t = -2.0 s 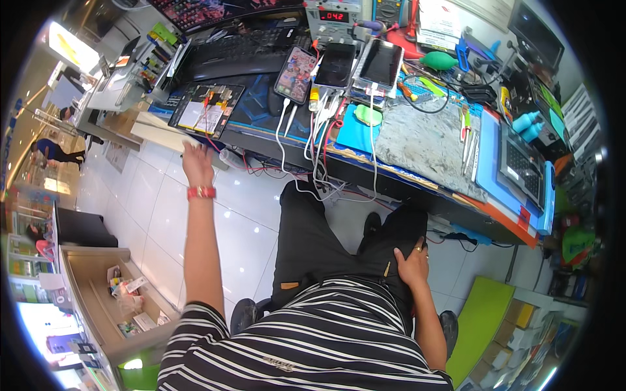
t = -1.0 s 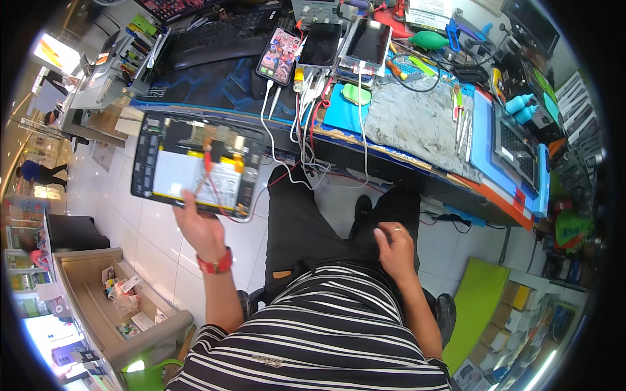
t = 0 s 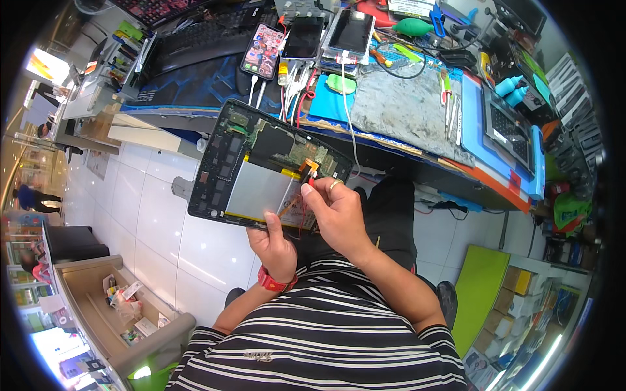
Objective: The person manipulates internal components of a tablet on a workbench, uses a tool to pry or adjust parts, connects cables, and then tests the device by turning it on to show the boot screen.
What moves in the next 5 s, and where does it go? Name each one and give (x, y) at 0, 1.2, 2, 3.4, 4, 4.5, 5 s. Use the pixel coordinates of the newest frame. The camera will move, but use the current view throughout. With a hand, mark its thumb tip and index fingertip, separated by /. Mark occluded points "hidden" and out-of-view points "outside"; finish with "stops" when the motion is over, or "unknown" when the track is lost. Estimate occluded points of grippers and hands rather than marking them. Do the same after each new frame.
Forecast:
open tablet chassis with battery: (264, 169) (272, 170) (252, 176) (325, 176) (324, 177) (324, 178) (344, 183)
red and black clip leads: (308, 188) (328, 196) (344, 214) hidden hidden hidden hidden
left hand: (267, 215)/(267, 202) (274, 216)/(271, 202) (240, 212)/(240, 199) (308, 217)/(310, 201) unknown
right hand: (307, 187)/(306, 192) (311, 184)/(314, 195) (364, 194)/(361, 195) (374, 210)/(378, 205) (375, 203)/(375, 194) (369, 204)/(361, 195) (459, 226)/(457, 221)

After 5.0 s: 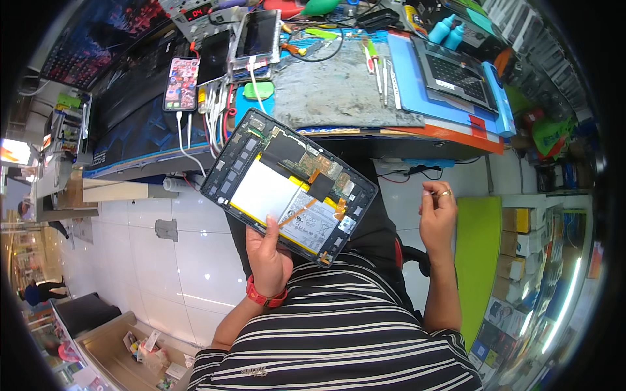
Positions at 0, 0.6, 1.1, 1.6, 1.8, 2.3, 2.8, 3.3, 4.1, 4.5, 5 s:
open tablet chassis with battery: (288, 188) (305, 179) (336, 165) (336, 161) (340, 154) (344, 132) (351, 115) (347, 109) stops
left hand: (269, 219)/(270, 204) (283, 209)/(284, 188) (322, 190)/(323, 169) (327, 189)/(326, 169) (334, 179)/(333, 163) (342, 156)/(339, 139) (354, 135)/(366, 130) (348, 133)/(361, 131) (353, 186)/(353, 185) (373, 210)/(372, 200) (365, 217)/(363, 224)
right hand: (428, 192)/(424, 187) (393, 229)/(390, 224) (443, 185)/(441, 183) (439, 122)/(434, 115) (368, 67)/(374, 63) (369, 35)/(369, 33) (426, 83)/(423, 74) (435, 184)/(431, 192) (431, 186)/(437, 192) (405, 196)/(409, 196) (362, 232)/(378, 226)

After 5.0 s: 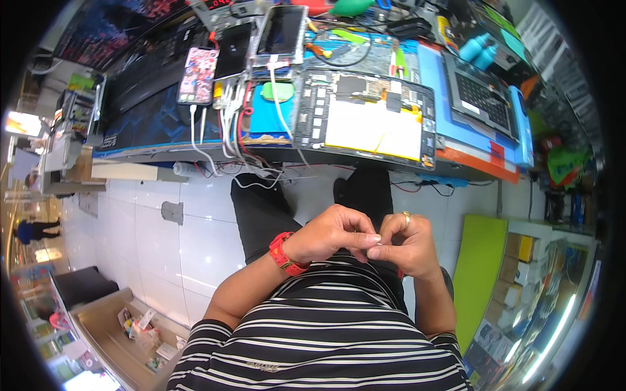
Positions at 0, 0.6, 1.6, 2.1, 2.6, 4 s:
black tablet screen panel: (480, 98) (480, 98) (480, 97) (519, 97) (479, 76) (328, 55)
left hand: (372, 236)/(370, 242) (255, 119)/(250, 119) (272, 217)/(267, 209) (283, 216)/(278, 206) (385, 182)/(363, 115) (314, 103)/(311, 93)
right hand: (367, 251)/(384, 246) (362, 231)/(371, 229) (468, 119)/(470, 95) (504, 98)/(506, 91) (542, 108)/(545, 91) (408, 162)/(408, 147)

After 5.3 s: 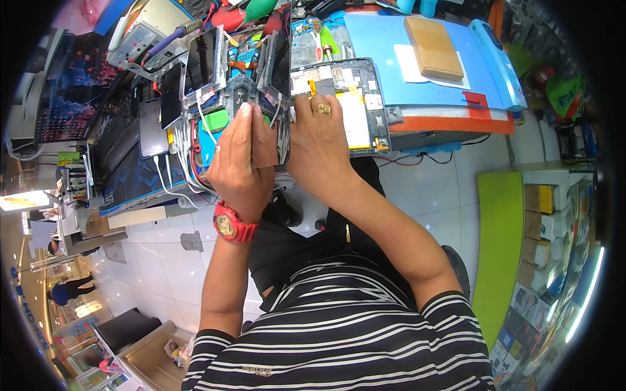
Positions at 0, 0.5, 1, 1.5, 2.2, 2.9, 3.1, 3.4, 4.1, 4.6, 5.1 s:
right hand: (291, 132)/(294, 115) (289, 124)/(294, 101) (293, 117)/(298, 112) (294, 118)/(295, 101) (304, 103)/(300, 99) (304, 105)/(304, 101) (303, 111)/(306, 110) (303, 116)/(302, 106) (300, 110)/(305, 111) (292, 117)/(294, 120) (305, 109)/(306, 106)

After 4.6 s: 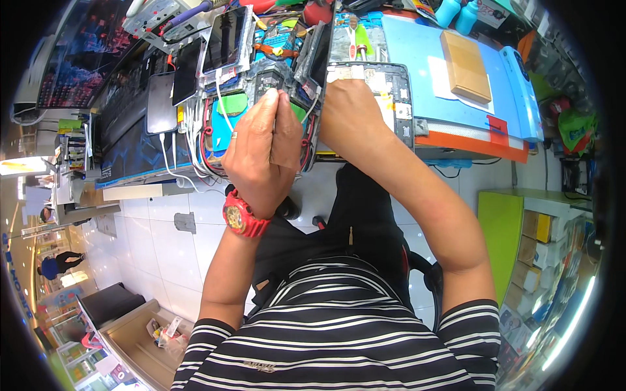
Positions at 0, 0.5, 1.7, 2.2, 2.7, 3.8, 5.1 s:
black tablet screen panel: (303, 80) (307, 81) (319, 83) (324, 86) (349, 91) (337, 110) (326, 222)
left hand: (288, 118)/(274, 99) (289, 121)/(277, 100) (282, 121)/(279, 94) (281, 122)/(280, 93) (301, 118)/(307, 95) (268, 89)/(259, 97) (256, 223)/(254, 203)
right hand: (316, 112)/(317, 115) (331, 106)/(332, 103) (359, 101)/(336, 86) (345, 94)/(335, 88) (410, 73)/(388, 65) (405, 113)/(424, 93) (404, 220)/(408, 198)

